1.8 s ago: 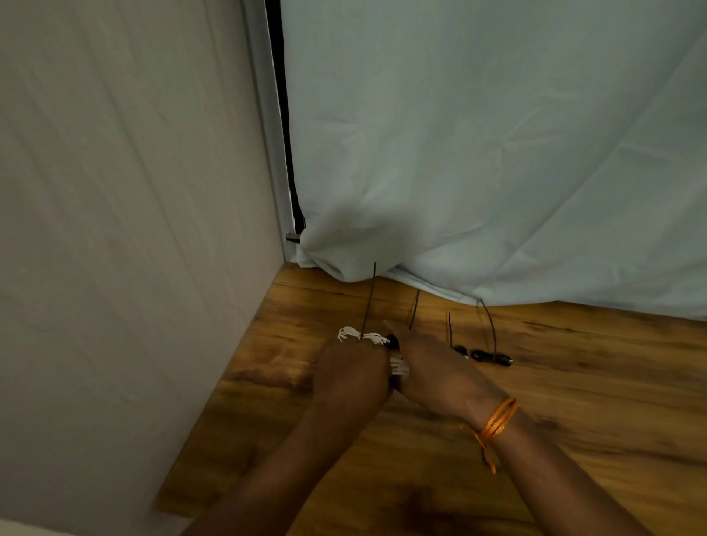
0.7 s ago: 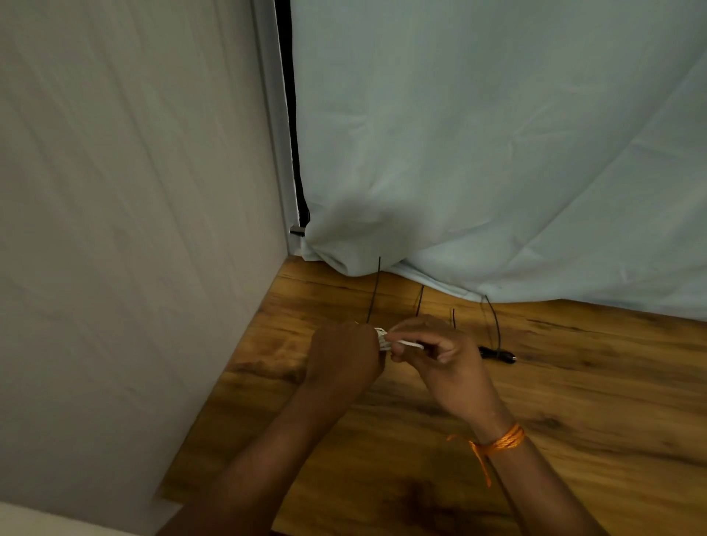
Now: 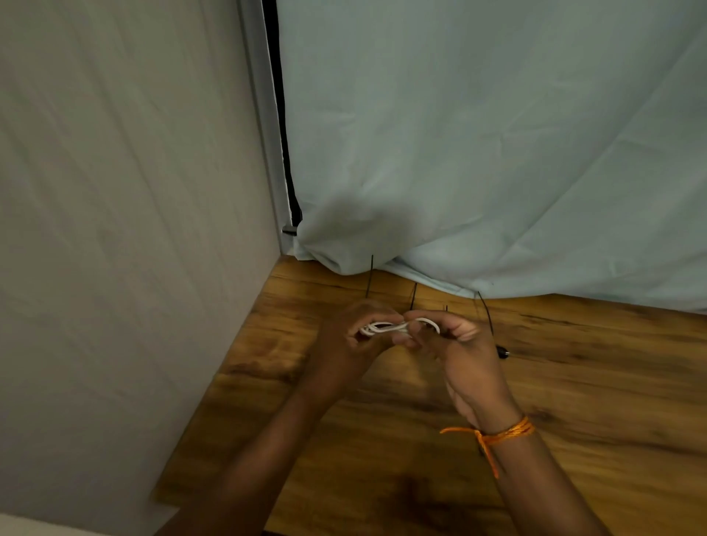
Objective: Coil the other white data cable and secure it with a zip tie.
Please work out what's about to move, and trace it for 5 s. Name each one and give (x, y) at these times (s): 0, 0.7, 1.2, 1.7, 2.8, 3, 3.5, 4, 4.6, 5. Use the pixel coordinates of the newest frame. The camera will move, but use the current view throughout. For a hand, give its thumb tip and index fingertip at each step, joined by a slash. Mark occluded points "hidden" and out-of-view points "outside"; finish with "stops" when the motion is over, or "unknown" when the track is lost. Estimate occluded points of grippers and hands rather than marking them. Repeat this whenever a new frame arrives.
white data cable: (395, 327) (386, 348) (420, 381) (408, 383) (439, 354) (441, 351) (424, 322) (429, 333) (405, 324) (408, 325)
black zip tie: hidden (494, 455) (498, 406) (449, 410) (483, 397) (483, 396) (448, 367) (454, 382) (424, 395) (409, 333)
left hand: (405, 334)/(402, 318) (388, 349)/(389, 342) (422, 382)/(422, 375) (408, 380)/(409, 375) (435, 350)/(445, 333) (438, 345)/(446, 330) (418, 321)/(426, 308) (426, 329)/(438, 309) (400, 317)/(407, 308) (401, 317)/(406, 312)
right hand: (413, 326)/(407, 317) (470, 364)/(466, 355) (485, 442)/(486, 443) (448, 412)/(444, 417) (430, 345)/(443, 337) (439, 336)/(448, 328) (439, 346)/(431, 323) (428, 348)/(442, 320) (415, 367)/(409, 351) (409, 357)/(404, 358)

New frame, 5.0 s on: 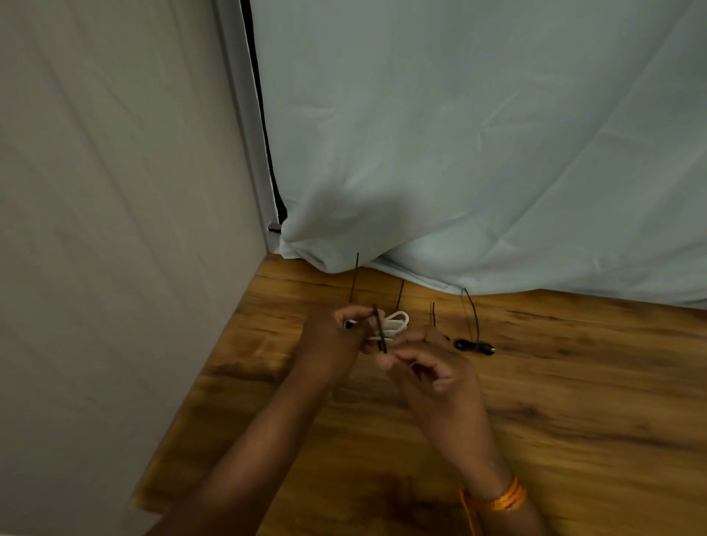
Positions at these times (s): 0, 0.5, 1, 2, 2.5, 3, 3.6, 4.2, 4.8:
white data cable: (387, 325) (404, 323) (406, 323) (405, 319) (406, 321) (406, 319) (404, 317) (401, 316) (397, 317)
black zip tie: (381, 334) (393, 334) (396, 334) (388, 344) (390, 348) (388, 349) (386, 350) (383, 350) (379, 351)
left hand: (380, 316)/(385, 311) (386, 314)/(398, 314) (389, 313)/(401, 314) (385, 310)/(399, 309) (383, 315)/(397, 313) (384, 313)/(394, 311) (381, 311)/(396, 310) (377, 312)/(387, 307) (373, 313)/(384, 308)
right hand: (383, 358)/(379, 360) (399, 332)/(388, 348) (401, 331)/(390, 348) (407, 325)/(393, 344) (399, 322)/(386, 344) (401, 322)/(386, 345) (397, 321)/(383, 345) (395, 321)/(381, 344) (390, 320)/(377, 344)

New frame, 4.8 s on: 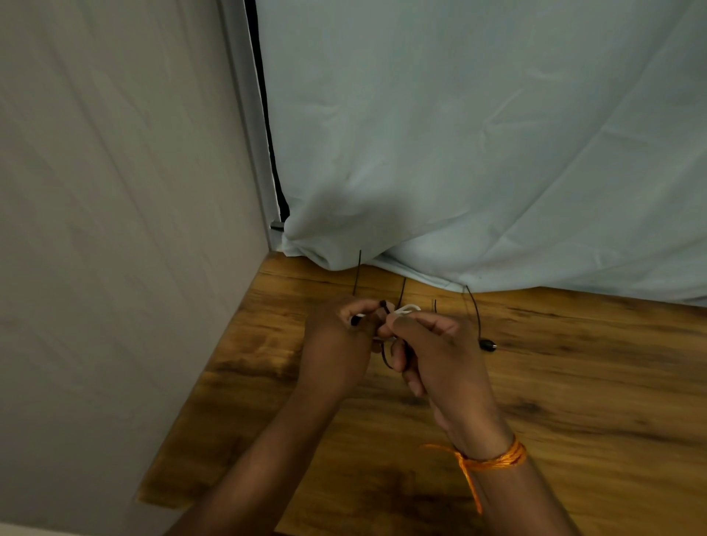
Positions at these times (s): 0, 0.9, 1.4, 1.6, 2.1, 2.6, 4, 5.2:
white data cable: (402, 312) (397, 337) (414, 356) (406, 351) (401, 352) (409, 363) (297, 313) (299, 314)
black zip tie: (384, 345) (393, 339) (407, 314) (393, 327) (393, 311) (403, 299) (298, 297) (306, 291)
left hand: (379, 308)/(389, 303) (383, 319)/(399, 321) (399, 340)/(415, 342) (389, 333)/(401, 339) (391, 315)/(406, 341) (402, 346)/(406, 347) (293, 326)/(293, 306) (293, 318)/(289, 315)
right hand: (396, 315)/(383, 338) (392, 295)/(391, 306) (419, 250)/(409, 259) (391, 277)/(388, 301) (391, 301)/(401, 267) (409, 281)/(424, 260) (311, 322)/(311, 315) (312, 336)/(322, 332)

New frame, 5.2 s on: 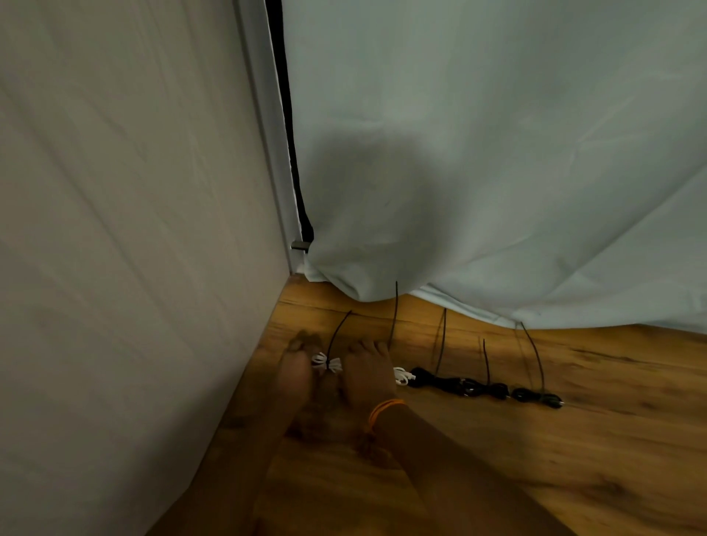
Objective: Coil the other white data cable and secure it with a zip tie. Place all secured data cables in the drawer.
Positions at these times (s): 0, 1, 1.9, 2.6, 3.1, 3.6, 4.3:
white data cable: (327, 362) (327, 371) (335, 369) (388, 455) outside outside outside
black zip tie: (335, 335) (336, 343) (325, 344) (371, 429) outside outside outside
left hand: (319, 363)/(314, 355) (400, 388)/(409, 354) (329, 381)/(319, 347) (360, 463)/(370, 428) outside outside outside
right hand: (342, 386)/(353, 381) (417, 386)/(407, 364) (377, 424)/(377, 388) (399, 462)/(391, 415) outside outside outside

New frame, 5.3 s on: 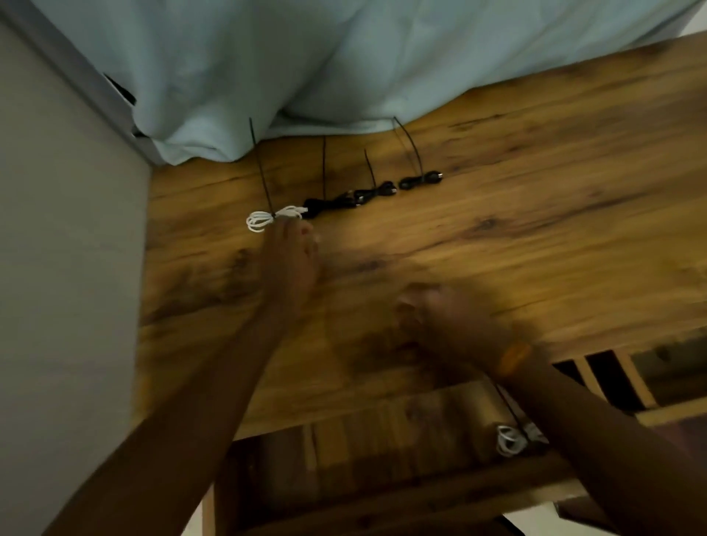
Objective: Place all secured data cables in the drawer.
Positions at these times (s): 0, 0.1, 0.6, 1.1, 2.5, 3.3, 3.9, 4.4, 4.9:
tied white data cable: (274, 217) (283, 215) (328, 247) (483, 440) (446, 465) stops
thick black coiled cable: (328, 204) (328, 204) (328, 204) (328, 204) (328, 204) (412, 337) (410, 488) (403, 488) (394, 488)
left hand: (308, 236)/(304, 229) (276, 225)/(266, 208) (323, 262)/(321, 258) (482, 445)/(482, 438) (345, 226)/(337, 220) (410, 370)/(413, 345) (394, 498)/(404, 464) (383, 480)/(389, 450) (388, 262)/(380, 270)
right hand: (390, 314)/(386, 313) (357, 284)/(351, 277) (332, 252)/(333, 225) (460, 403)/(447, 367) (392, 340)/(396, 338) (395, 323)/(390, 285) (386, 436)/(396, 449) (388, 428)/(390, 417) (382, 363)/(392, 362)

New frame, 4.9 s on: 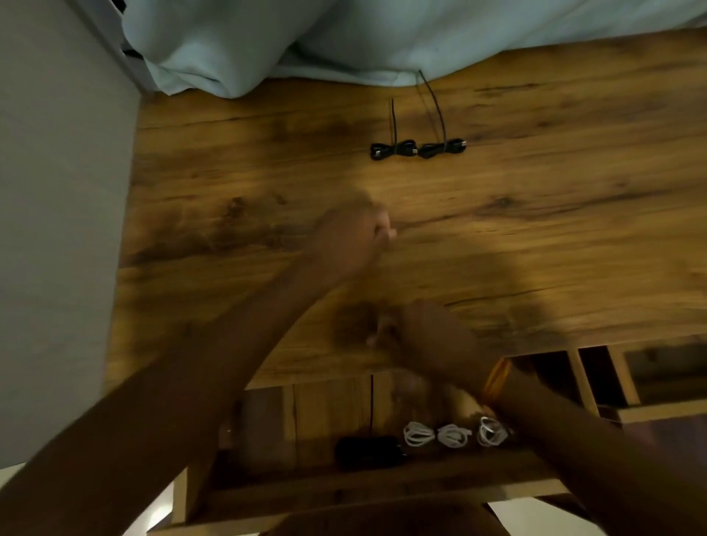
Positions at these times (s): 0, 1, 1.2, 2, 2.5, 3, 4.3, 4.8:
small black cable with short tie: (393, 149) (390, 209) (398, 246) (402, 401) (390, 385) (381, 387) (382, 400) (382, 400)
small black cable with long tie: (442, 148) (442, 148) (442, 148) (442, 148) (442, 148) (442, 148) (450, 155) (471, 275)
left hand: (394, 229)/(385, 237) (387, 215)/(387, 210) (391, 246)/(395, 235) (399, 425)/(402, 409) (385, 406)/(397, 380) (373, 405)/(386, 382) (438, 184)/(443, 159) (461, 288)/(469, 274)
right hand: (374, 334)/(384, 334) (399, 221)/(389, 204) (404, 256)/(393, 236) (408, 410)/(396, 394) (394, 389)/(385, 365) (385, 390)/(372, 366) (444, 223)/(442, 188) (463, 251)/(465, 228)

